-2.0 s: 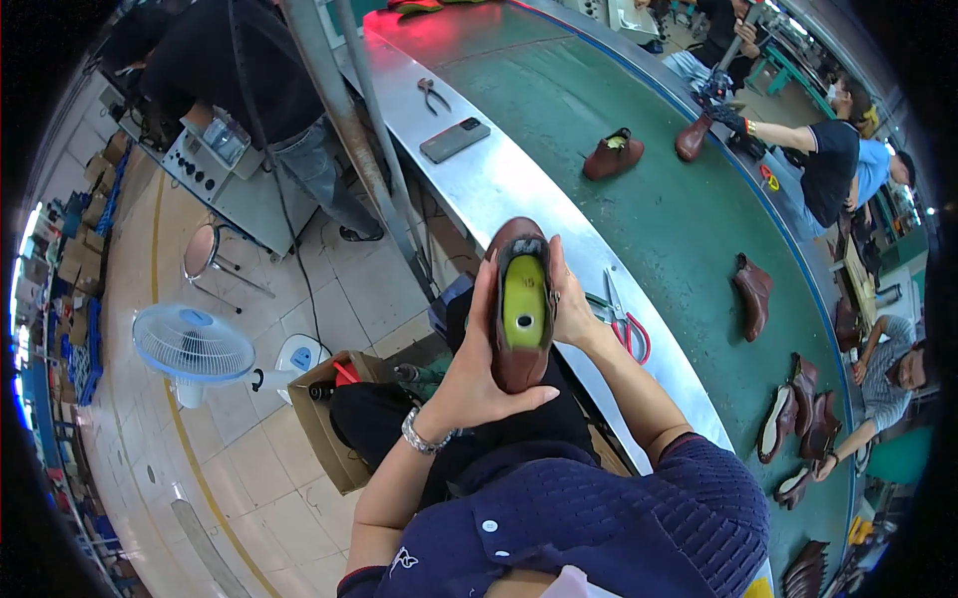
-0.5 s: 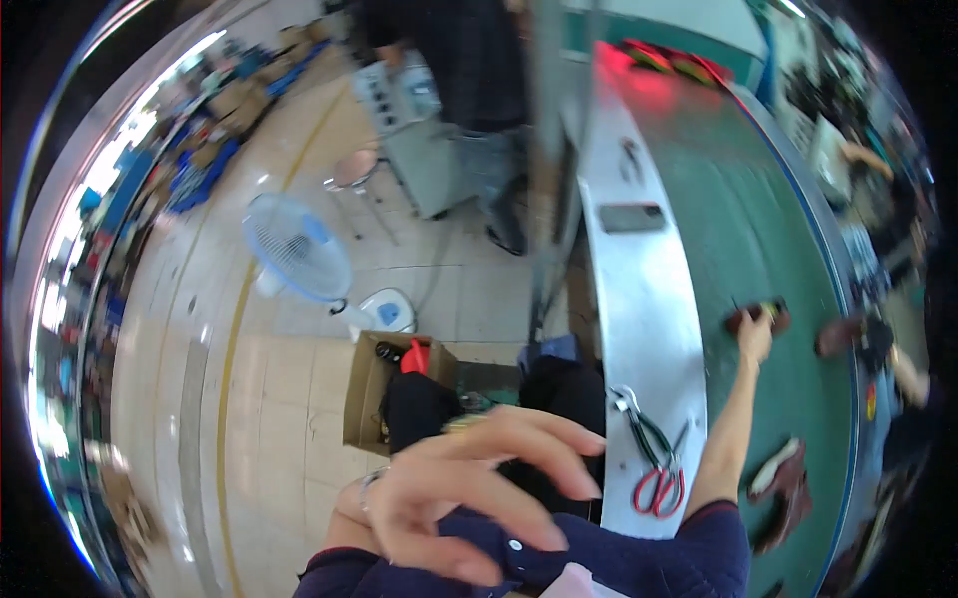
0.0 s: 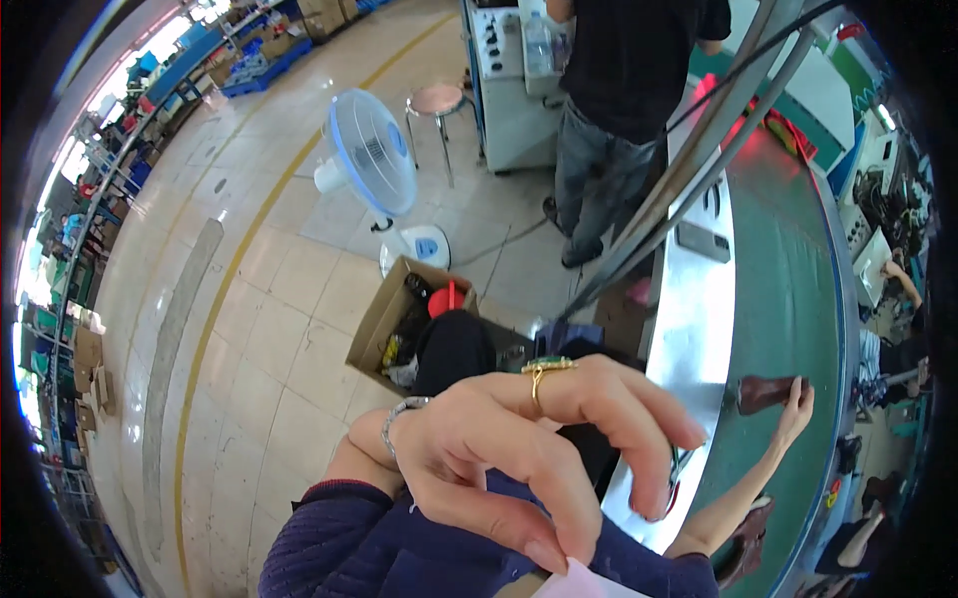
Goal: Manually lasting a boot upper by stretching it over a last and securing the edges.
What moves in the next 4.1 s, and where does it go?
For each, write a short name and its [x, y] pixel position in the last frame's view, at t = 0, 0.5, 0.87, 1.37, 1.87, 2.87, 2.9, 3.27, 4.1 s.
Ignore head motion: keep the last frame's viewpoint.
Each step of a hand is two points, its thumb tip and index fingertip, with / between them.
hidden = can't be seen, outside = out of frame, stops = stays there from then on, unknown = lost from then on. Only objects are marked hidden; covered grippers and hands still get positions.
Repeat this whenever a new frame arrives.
brown leather boot on a last: [769, 393] [592, 381] [537, 371] [480, 354] [505, 385] [511, 391] stops
green-handled lasting pliers: [671, 430] [671, 430] [671, 430] [658, 426] [633, 423] [553, 373] [554, 373] [556, 374] [559, 355]
thin black tie string: hidden hidden hidden [434, 364] [509, 352] [530, 366] stops
left hand: [556, 550]/[574, 557] [547, 420]/[584, 332] [517, 423]/[526, 333] [449, 387]/[453, 357] [517, 371]/[514, 362] [526, 334]/[535, 324] stops
right hand: [799, 379]/[795, 381] [635, 332]/[639, 354] [572, 313]/[562, 317] [656, 438]/[677, 423] [627, 425]/[637, 402] [551, 396]/[563, 357] [551, 396]/[563, 357] [556, 396]/[560, 355] [572, 383]/[567, 334]

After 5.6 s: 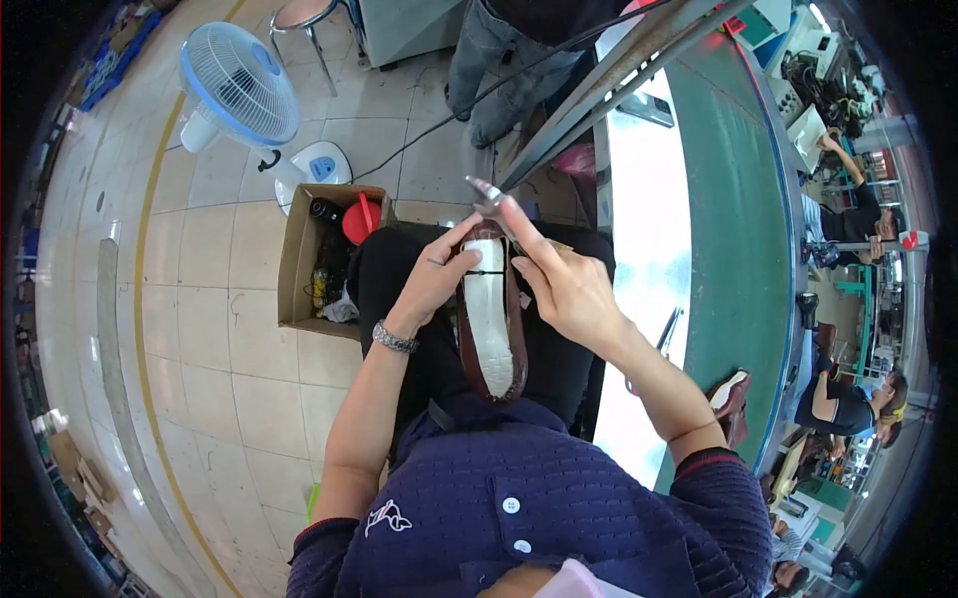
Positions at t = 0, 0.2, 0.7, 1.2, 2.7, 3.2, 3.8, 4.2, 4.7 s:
brown leather boot on a last: [489, 314] [482, 318] [484, 316] [486, 318] [499, 314] [520, 310] [477, 315] [489, 312] [542, 237]
green-handled lasting pliers: [506, 221] [510, 254] [643, 280] [644, 289] [644, 289] [644, 289] [644, 286] [641, 269] [648, 282]
red-handled scissors: [665, 338] [665, 338] [665, 338] [663, 360] [557, 345] [662, 361] [674, 353] stops
thin black tie string: [485, 272] [476, 273] [478, 276] [467, 274] [490, 272] [330, 263] hidden hidden hidden
left hand: [478, 255]/[481, 222] [469, 257]/[472, 222] [470, 262]/[460, 219] [453, 271]/[459, 266] [469, 275]/[462, 271] [334, 244]/[349, 237] [483, 317]/[456, 309] [492, 336]/[467, 351] [550, 218]/[539, 208]
right hand: [524, 263]/[512, 199] [528, 288]/[503, 227] [633, 305]/[655, 282] [639, 378]/[642, 374] [530, 382]/[539, 391] [648, 381]/[665, 379] [638, 305]/[659, 294] [632, 281]/[649, 271] [642, 284]/[648, 258]

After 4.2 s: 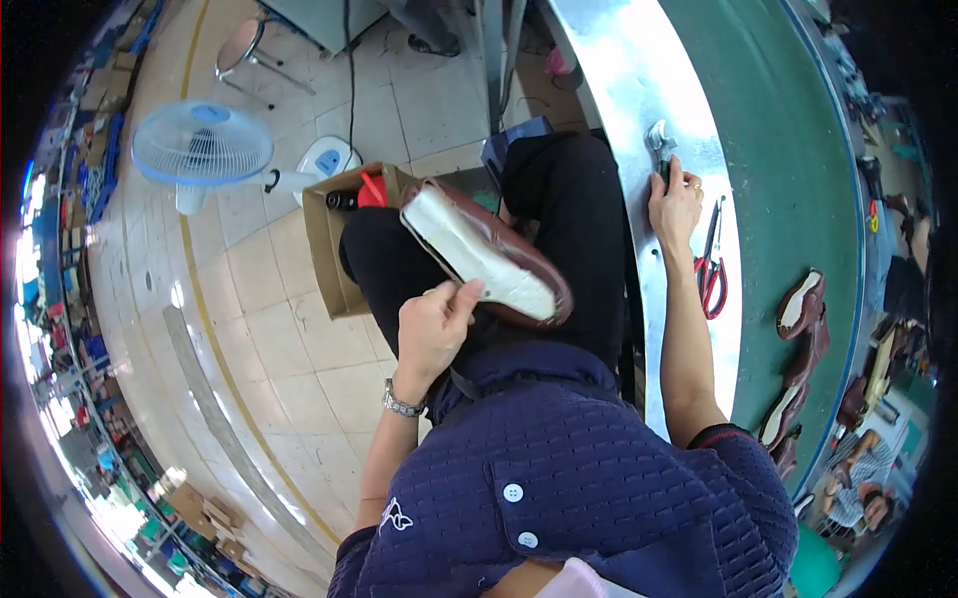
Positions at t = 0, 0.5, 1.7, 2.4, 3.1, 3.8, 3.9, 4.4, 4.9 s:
brown leather boot on a last: [485, 257] [522, 158] [519, 174] [520, 170] [520, 170] [517, 169] [518, 170] [510, 171] [503, 186]
green-handled lasting pliers: [663, 160] [657, 176] [557, 153] [560, 118] [537, 163] [504, 184] [494, 173] [501, 135] [508, 101]
left hand: [479, 288]/[461, 309] [508, 136]/[496, 129] [529, 202]/[507, 152] [527, 197]/[502, 148] [521, 196]/[517, 168] [480, 210]/[465, 166] [483, 215]/[467, 174] [473, 225]/[410, 167] [472, 234]/[408, 155]
right hand: [656, 176]/[674, 159] [649, 181]/[654, 146] [569, 173]/[546, 116] [563, 160]/[545, 80] [551, 180]/[512, 114] [537, 197]/[484, 133] [529, 197]/[472, 128] [507, 207]/[455, 146] [527, 142]/[509, 71]

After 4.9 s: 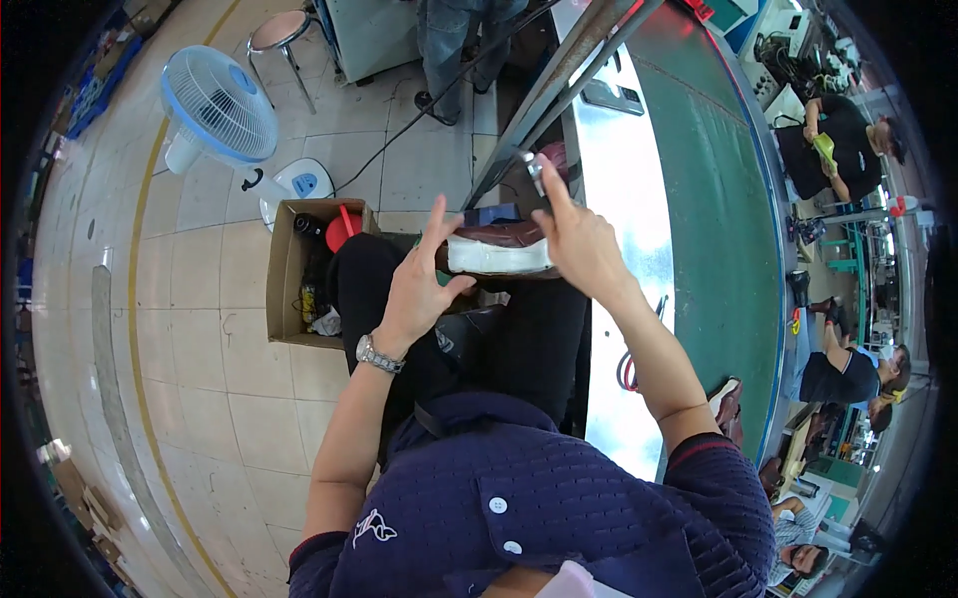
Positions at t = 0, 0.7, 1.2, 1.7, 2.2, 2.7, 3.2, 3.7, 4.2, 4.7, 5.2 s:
brown leather boot on a last: [501, 251] [472, 304] [472, 308] [467, 310] [464, 311] [459, 314] [460, 313] [449, 318] [468, 302] [543, 258] [529, 287]
green-handled lasting pliers: [540, 182] [462, 313] [479, 296] [436, 260] [423, 272] [429, 298] [423, 318] [406, 277] [579, 259] [632, 340] [626, 296]
left hand: [474, 283]/[446, 199] [421, 287]/[458, 283] [446, 276]/[446, 249] [447, 278]/[447, 250] [452, 302]/[445, 264] [429, 315]/[425, 292] [439, 333]/[430, 298] [434, 317]/[426, 280] [486, 344]/[459, 242] [543, 332]/[544, 196] [531, 344]/[542, 217]
right hand: [542, 219]/[549, 160] [502, 328]/[448, 297] [509, 311]/[448, 272] [470, 271]/[429, 224] [464, 299]/[414, 259] [476, 309]/[419, 276] [474, 324]/[408, 296] [455, 302]/[395, 258] [580, 272]/[573, 242] [633, 328]/[612, 344] [621, 305]/[628, 290]

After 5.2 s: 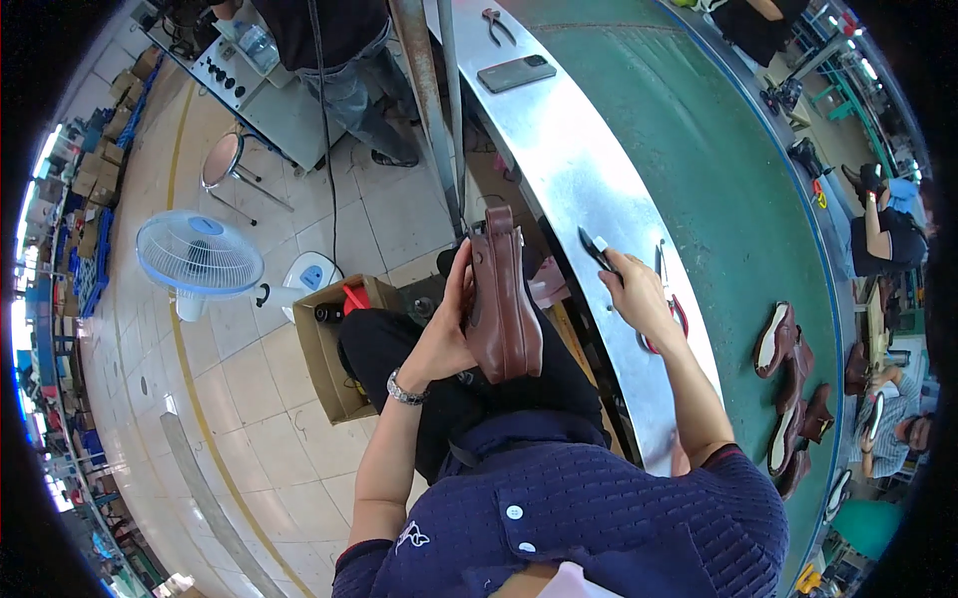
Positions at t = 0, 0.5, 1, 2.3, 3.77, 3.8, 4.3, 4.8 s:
brown leather boot on a last: [501, 299] [477, 276] [646, 226] [748, 226] stops
green-handled lasting pliers: [606, 262] [626, 280] stops
left hand: [511, 355]/[462, 240] [512, 350]/[495, 268] [393, 550]/[343, 490] [312, 520]/[251, 586] [233, 523]/[162, 550] [233, 522]/[163, 547] [236, 467]/[154, 476] [209, 482]/[135, 498]
right hand: [605, 273]/[607, 255] [545, 369]/[539, 281] [650, 258]/[664, 244] [503, 310]/[509, 309] [502, 307]/[508, 305] stops

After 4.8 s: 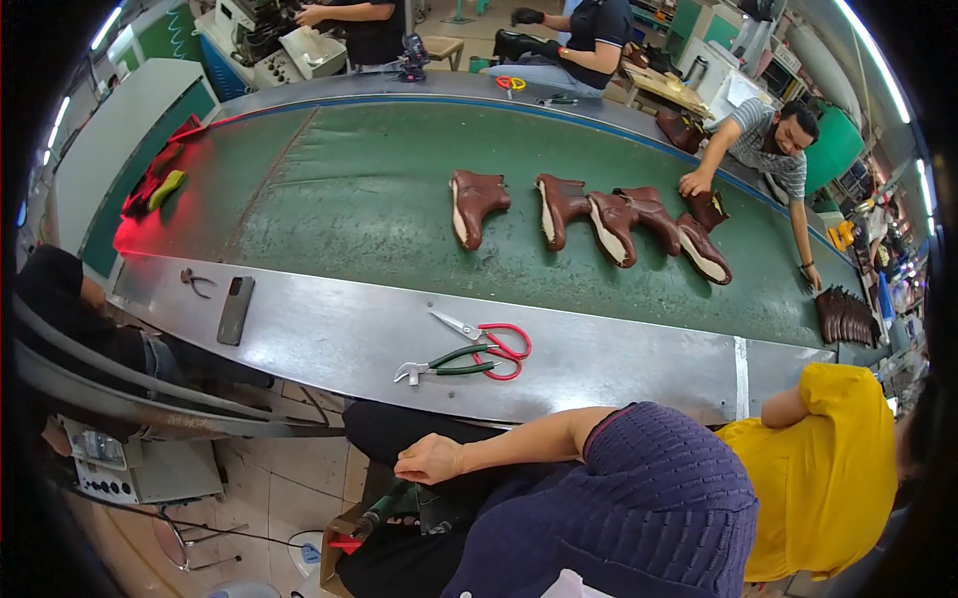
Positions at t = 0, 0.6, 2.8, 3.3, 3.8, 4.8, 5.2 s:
right hand: [403, 478]/[404, 472] [413, 469]/[415, 464] [411, 476]/[413, 470] [414, 474]/[415, 470] [412, 461]/[412, 459] stops

